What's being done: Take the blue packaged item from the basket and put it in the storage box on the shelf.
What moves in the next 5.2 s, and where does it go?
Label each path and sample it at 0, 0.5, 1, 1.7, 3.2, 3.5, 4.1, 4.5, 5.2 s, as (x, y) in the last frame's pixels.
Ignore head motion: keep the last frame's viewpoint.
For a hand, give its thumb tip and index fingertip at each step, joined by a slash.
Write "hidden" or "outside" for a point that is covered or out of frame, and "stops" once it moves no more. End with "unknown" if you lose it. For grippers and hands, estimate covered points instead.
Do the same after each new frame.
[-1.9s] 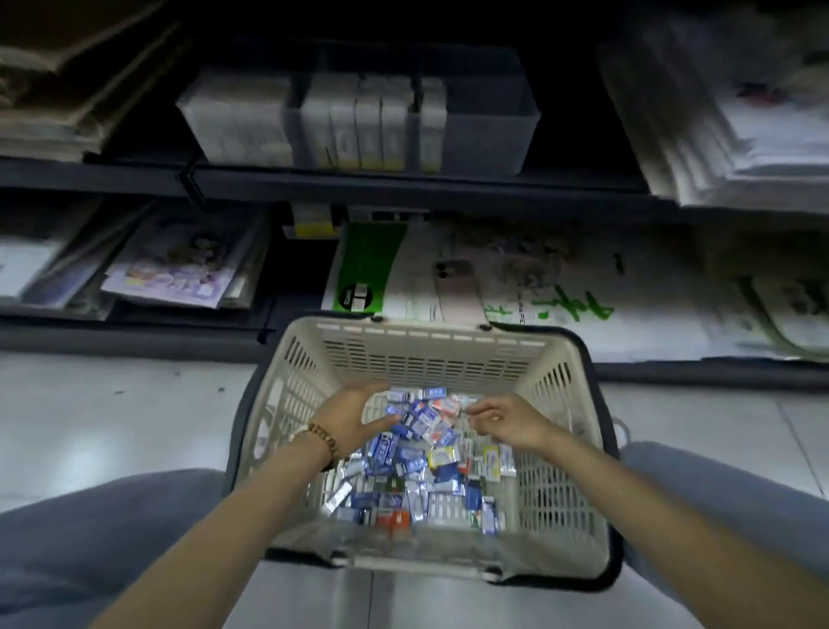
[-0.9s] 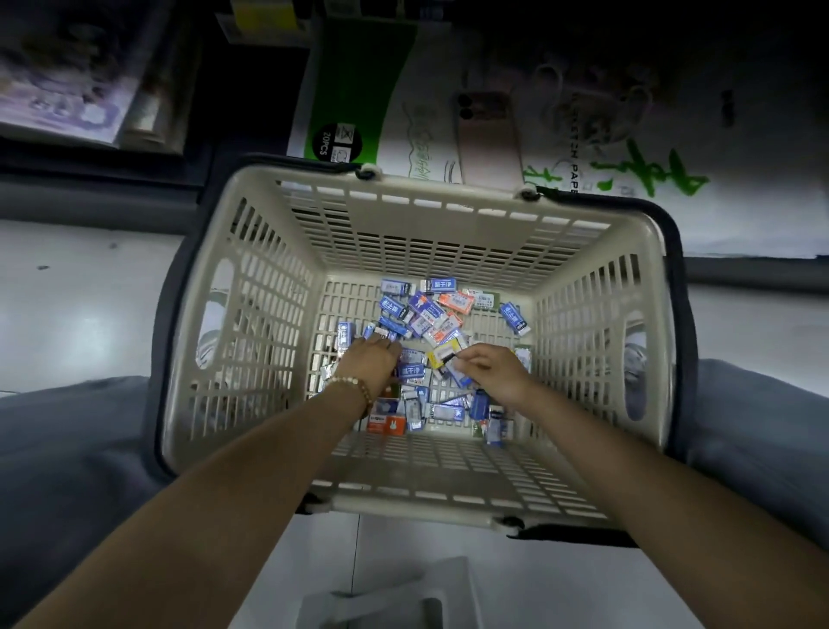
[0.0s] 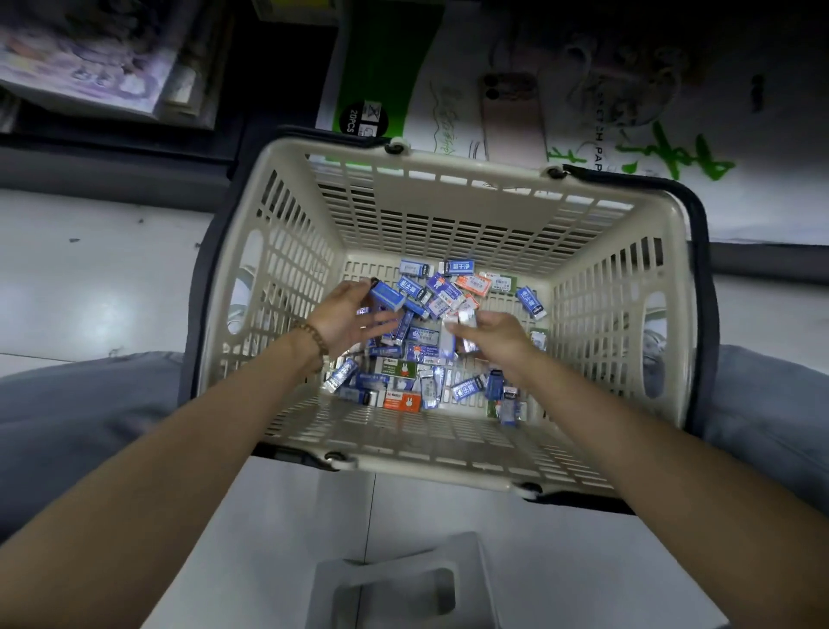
bunch of blue packaged erasers: (386, 296) (391, 297) (382, 312) (362, 321) (361, 277) (389, 225) (440, 10) hidden outside
left hand: (373, 283)/(378, 288) (396, 290)/(401, 289) (389, 273)/(410, 291) (376, 288)/(375, 300) (368, 258)/(373, 272) (384, 195)/(406, 223) (491, 41)/outside unknown
right hand: (446, 328)/(456, 323) (412, 260)/(402, 274) (389, 296)/(381, 278) (439, 367)/(441, 358) (435, 277)/(436, 276) (443, 176)/(435, 189) outside unknown

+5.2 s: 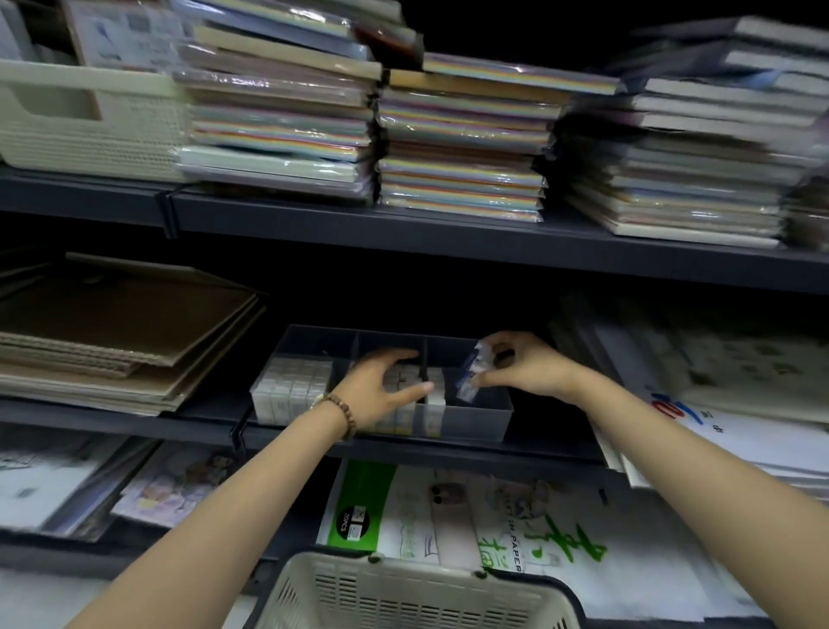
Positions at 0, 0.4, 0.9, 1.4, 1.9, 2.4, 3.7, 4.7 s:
bunch of blue packaged erasers: (475, 371) (465, 383) (453, 400) stops
left hand: (428, 385)/(415, 349) (434, 408)/(420, 360) (434, 411)/(423, 363) (434, 414)/(424, 366) (409, 541)/(409, 510) outside outside outside
right hand: (468, 380)/(476, 347) (456, 397)/(460, 358) (447, 402)/(459, 381) (451, 393)/(457, 379) (471, 528)/(463, 503) outside outside outside

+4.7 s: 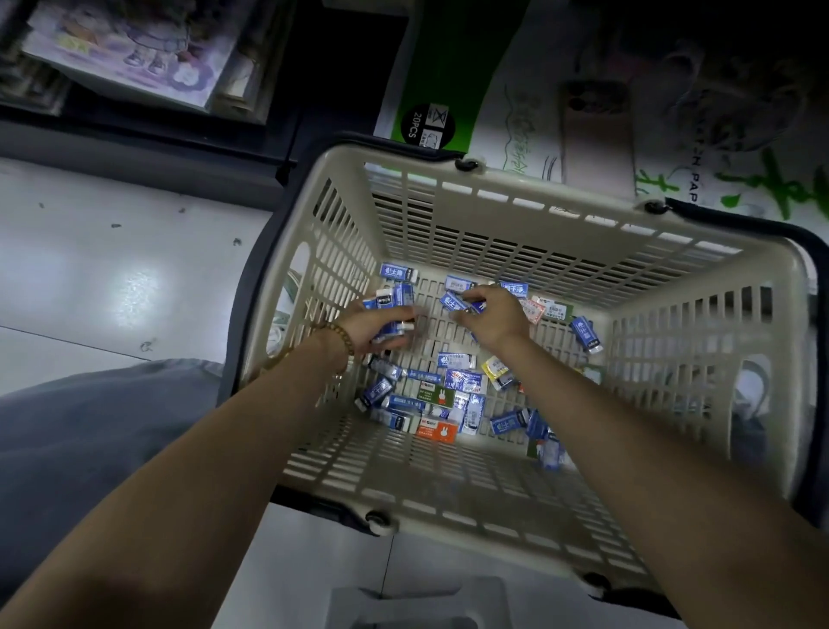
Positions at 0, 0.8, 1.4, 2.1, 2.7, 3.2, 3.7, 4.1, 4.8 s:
bunch of blue packaged erasers: (390, 311) (389, 306) (424, 256) hidden hidden hidden hidden hidden hidden
blue packaged eraser: (460, 305) (457, 293) (525, 260) hidden hidden hidden outside hidden hidden
left hand: (422, 312)/(402, 309) (416, 294)/(407, 308) (509, 266)/(472, 246) unknown
right hand: (450, 311)/(462, 296) (455, 297)/(459, 281) (500, 292)/(492, 244) unknown

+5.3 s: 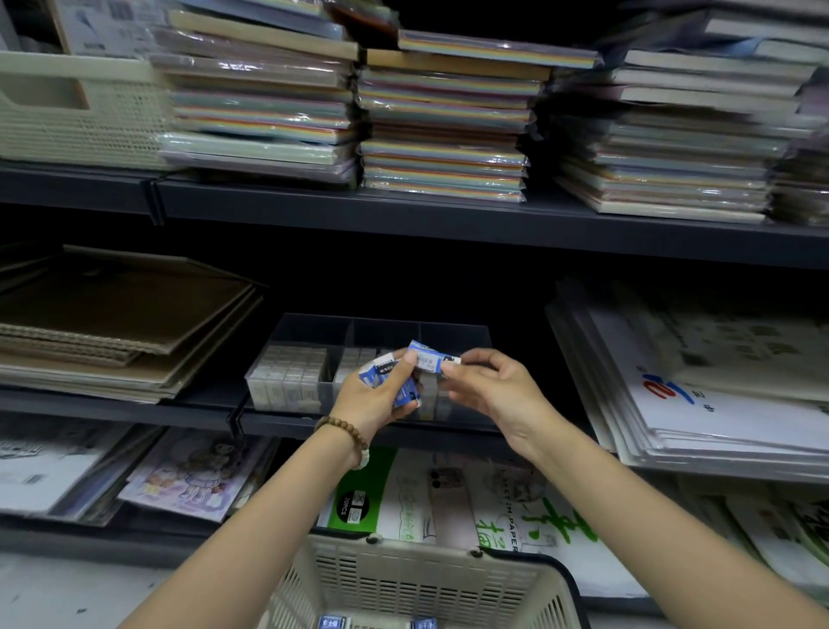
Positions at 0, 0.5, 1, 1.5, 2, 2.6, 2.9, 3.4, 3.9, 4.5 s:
bunch of blue packaged erasers: (390, 379) (393, 353) (395, 358) (408, 362) (386, 363) (392, 367) (411, 361) (383, 352) (391, 359) (453, 362)
blue packaged eraser: (433, 358) (475, 371) (458, 373) (459, 374) (460, 374) hidden hidden hidden hidden hidden
blue packaged eraser: hidden hidden hidden (429, 366) (491, 349) (438, 371) (448, 365) (470, 371) (462, 374) hidden
left hand: (411, 350)/(415, 358) (406, 342)/(411, 344) (408, 352)/(416, 353) (434, 354)/(430, 365) (403, 348)/(412, 366) (425, 364)/(435, 368) (445, 370)/(455, 368) (392, 334)/(402, 329) (398, 341)/(409, 340) (449, 351)/(446, 346)
right hand: (445, 364)/(454, 357) (475, 371)/(475, 353) (456, 372)/(458, 361) (444, 348)/(434, 352) (487, 329)/(471, 329) (438, 365)/(435, 353) (454, 352)/(446, 353) (468, 361)/(467, 352) (457, 376)/(455, 358) (476, 340)/(463, 355)

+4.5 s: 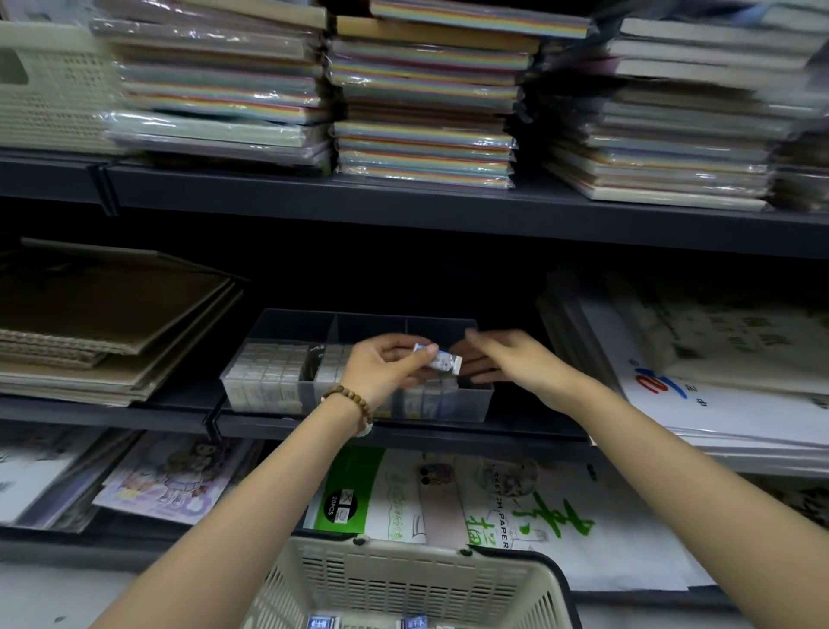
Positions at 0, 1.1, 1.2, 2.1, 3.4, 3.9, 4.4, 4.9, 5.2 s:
bunch of blue packaged erasers: (439, 359) (460, 367) (460, 367) hidden hidden hidden hidden hidden hidden
bunch of blue packaged erasers: hidden hidden hidden hidden outside outside outside (360, 546) (356, 468)
blue packaged eraser: hidden hidden hidden hidden hidden outside outside (422, 586) (456, 483)
left hand: (434, 349)/(432, 343) (439, 387)/(437, 351) (441, 388)/(437, 351) outside outside outside outside (396, 562)/(391, 560) (383, 477)/(386, 468)
right hand: (462, 336)/(450, 352) (458, 357)/(455, 355) (463, 355)/(458, 349) outside outside outside outside (412, 565)/(411, 547) (461, 470)/(439, 469)

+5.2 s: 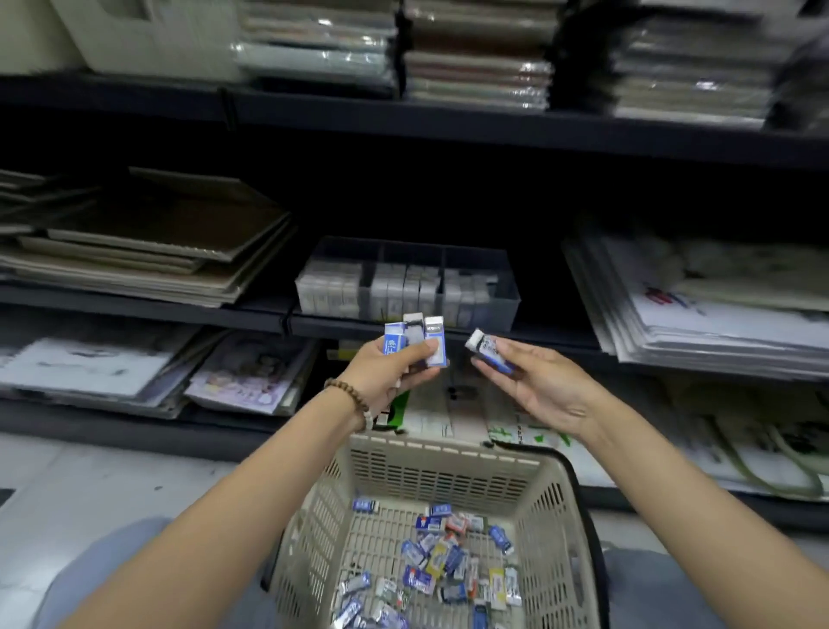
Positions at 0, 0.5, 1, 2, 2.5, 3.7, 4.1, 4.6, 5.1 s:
bunch of blue packaged erasers: (413, 338) (441, 315) (457, 292) (452, 280) (451, 282) (443, 314) (437, 293) (445, 287) (465, 283)
blue packaged eraser: (490, 351) (474, 321) (484, 313) (493, 291) hidden hidden hidden hidden hidden
blue packaged eraser: hidden hidden hidden (466, 279) (484, 281) (491, 286) (508, 281) (500, 289) (502, 299)
left hand: (434, 344)/(435, 341) (474, 310)/(471, 316) (484, 296)/(480, 302) (469, 276)/(463, 283) (479, 278)/(479, 282) (466, 276)/(473, 287) (445, 272)/(449, 274) (457, 270)/(461, 271) (471, 264)/(475, 261)
right hand: (494, 342)/(477, 342) (476, 314)/(472, 321) (485, 293)/(478, 288) (490, 290)/(490, 281) (486, 270)/(483, 268) (504, 274)/(508, 270) (504, 268)/(500, 259) (494, 289)/(491, 277) (500, 292)/(493, 291)

